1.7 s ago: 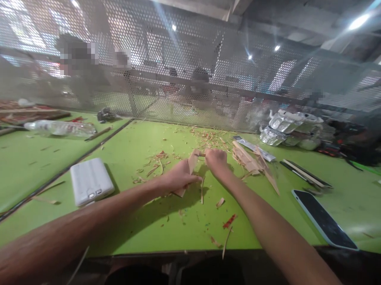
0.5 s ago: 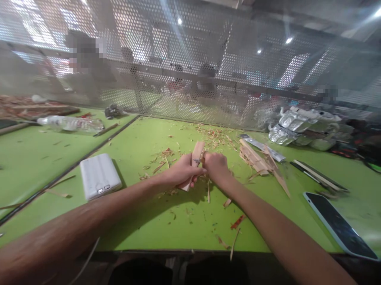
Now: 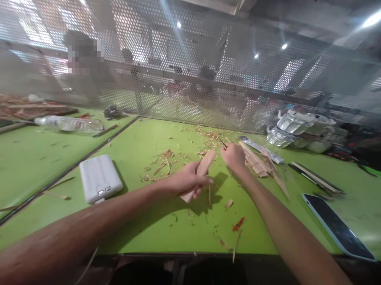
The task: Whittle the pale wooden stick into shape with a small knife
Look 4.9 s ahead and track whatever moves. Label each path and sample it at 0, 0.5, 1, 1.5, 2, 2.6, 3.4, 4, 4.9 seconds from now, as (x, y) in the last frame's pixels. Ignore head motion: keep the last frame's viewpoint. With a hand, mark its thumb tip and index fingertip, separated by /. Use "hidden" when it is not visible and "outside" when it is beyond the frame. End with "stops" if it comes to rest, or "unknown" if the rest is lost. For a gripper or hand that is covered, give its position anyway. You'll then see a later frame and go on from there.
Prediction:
pale wooden stick: (199, 173) (197, 166) (201, 172) (198, 167) (197, 167) (198, 165) (200, 173) (195, 164) (208, 179)
small carving knife: (224, 145) (206, 160) (224, 146) (206, 160) (217, 149) (206, 161) (225, 146) (201, 164) (222, 148)
left hand: (214, 183)/(209, 173) (208, 174)/(205, 162) (212, 180)/(209, 165) (208, 175)/(205, 163) (207, 175)/(204, 162) (206, 174)/(204, 162) (212, 182)/(211, 168) (202, 170)/(198, 162) (210, 186)/(209, 176)
right hand: (225, 148)/(225, 152) (208, 162)/(208, 164) (225, 150)/(223, 153) (213, 157)/(210, 158) (219, 152)/(218, 156) (212, 157)/(210, 160) (225, 150)/(224, 154) (207, 163)/(206, 166) (226, 153)/(224, 156)

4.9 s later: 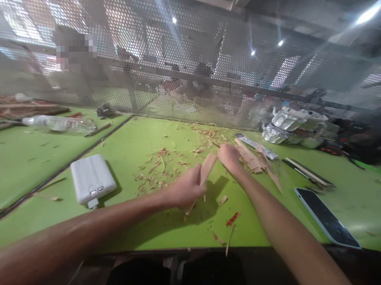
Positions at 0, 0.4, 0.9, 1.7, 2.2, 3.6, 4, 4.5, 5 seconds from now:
pale wooden stick: (203, 177) (192, 165) (194, 167) (194, 164) (202, 172) (206, 171) (194, 168) (179, 161) (184, 157)
small carving knife: (218, 146) (208, 148) (210, 151) (207, 151) (220, 147) (225, 145) (220, 145) (218, 143) (215, 145)
left hand: (205, 183)/(203, 173) (201, 169)/(197, 161) (203, 174)/(200, 165) (199, 173)/(196, 165) (202, 182)/(201, 176) (212, 187)/(209, 173) (209, 175)/(204, 162) (198, 156)/(193, 156) (196, 163)/(181, 163)
right hand: (221, 151)/(220, 154) (209, 151)/(208, 154) (214, 151)/(212, 154) (211, 153)/(209, 155) (225, 151)/(222, 154) (223, 149)/(224, 152) (217, 148)/(218, 155) (217, 146)/(217, 150) (218, 148)/(218, 148)

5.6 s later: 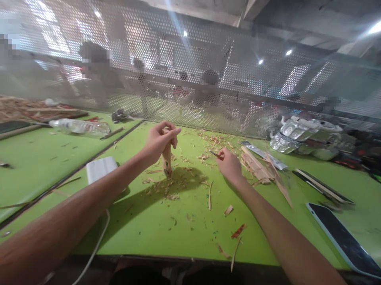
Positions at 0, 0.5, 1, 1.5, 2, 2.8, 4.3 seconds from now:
pale wooden stick: (167, 154) (167, 151) (168, 152) (179, 160) (182, 164) (181, 164) (179, 164)
small carving knife: (217, 155) (213, 159) (191, 173) (191, 179) (190, 173) (190, 172) (188, 178)
left hand: (181, 130)/(174, 132) (175, 126)/(161, 139) (180, 128)/(164, 140) (196, 126)/(182, 142) (209, 139)/(193, 158) (206, 138)/(191, 155) (205, 141)/(189, 157)
right hand: (219, 158)/(218, 158) (212, 162)/(211, 164) (186, 180)/(180, 176) (190, 179)/(187, 181) (195, 175)/(193, 172) (194, 174)/(189, 169) (193, 180)/(187, 176)

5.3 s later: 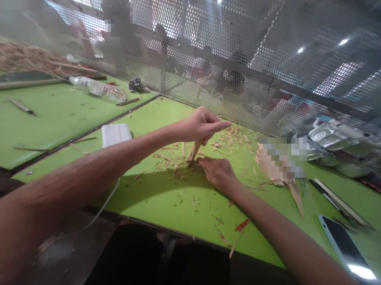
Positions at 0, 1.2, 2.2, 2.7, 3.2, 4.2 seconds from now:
pale wooden stick: (196, 146) (195, 145) (195, 145) (195, 144) (195, 139) (190, 136)
left hand: (233, 127)/(208, 140) (231, 126)/(206, 140) (233, 123)/(210, 139) (231, 121)/(209, 136) (222, 112)/(205, 127) (202, 107)/(195, 116)

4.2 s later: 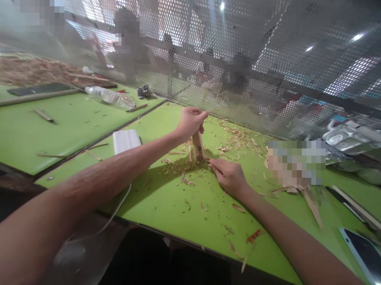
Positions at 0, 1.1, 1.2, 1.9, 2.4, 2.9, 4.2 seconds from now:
small carving knife: (208, 162) (207, 167) (207, 166) (208, 167) (208, 173) (208, 163) (207, 167)
right hand: (212, 164)/(207, 163) (213, 168)/(208, 169) (213, 168)/(208, 169) (213, 169)/(208, 170) (211, 172)/(210, 175) (212, 166)/(209, 166) (210, 168)/(208, 168)

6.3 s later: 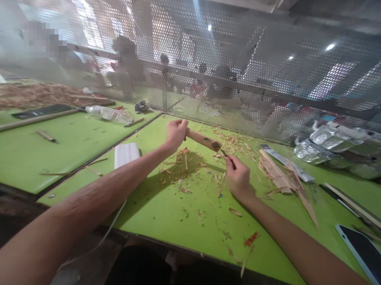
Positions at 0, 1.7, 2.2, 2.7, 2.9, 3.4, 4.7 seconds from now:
pale wooden stick: (199, 139) hidden (213, 149) (213, 151) (213, 150) (209, 146) (226, 161)
small carving knife: (227, 156) (224, 152) (224, 150) (226, 151) (252, 153) (240, 148) (254, 151)
right hand: (226, 158)/(222, 158) (227, 158)/(222, 152) (234, 157)/(226, 149) (235, 156)/(229, 150) (258, 160)/(252, 158) (242, 152)/(238, 152) (254, 151)/(252, 155)

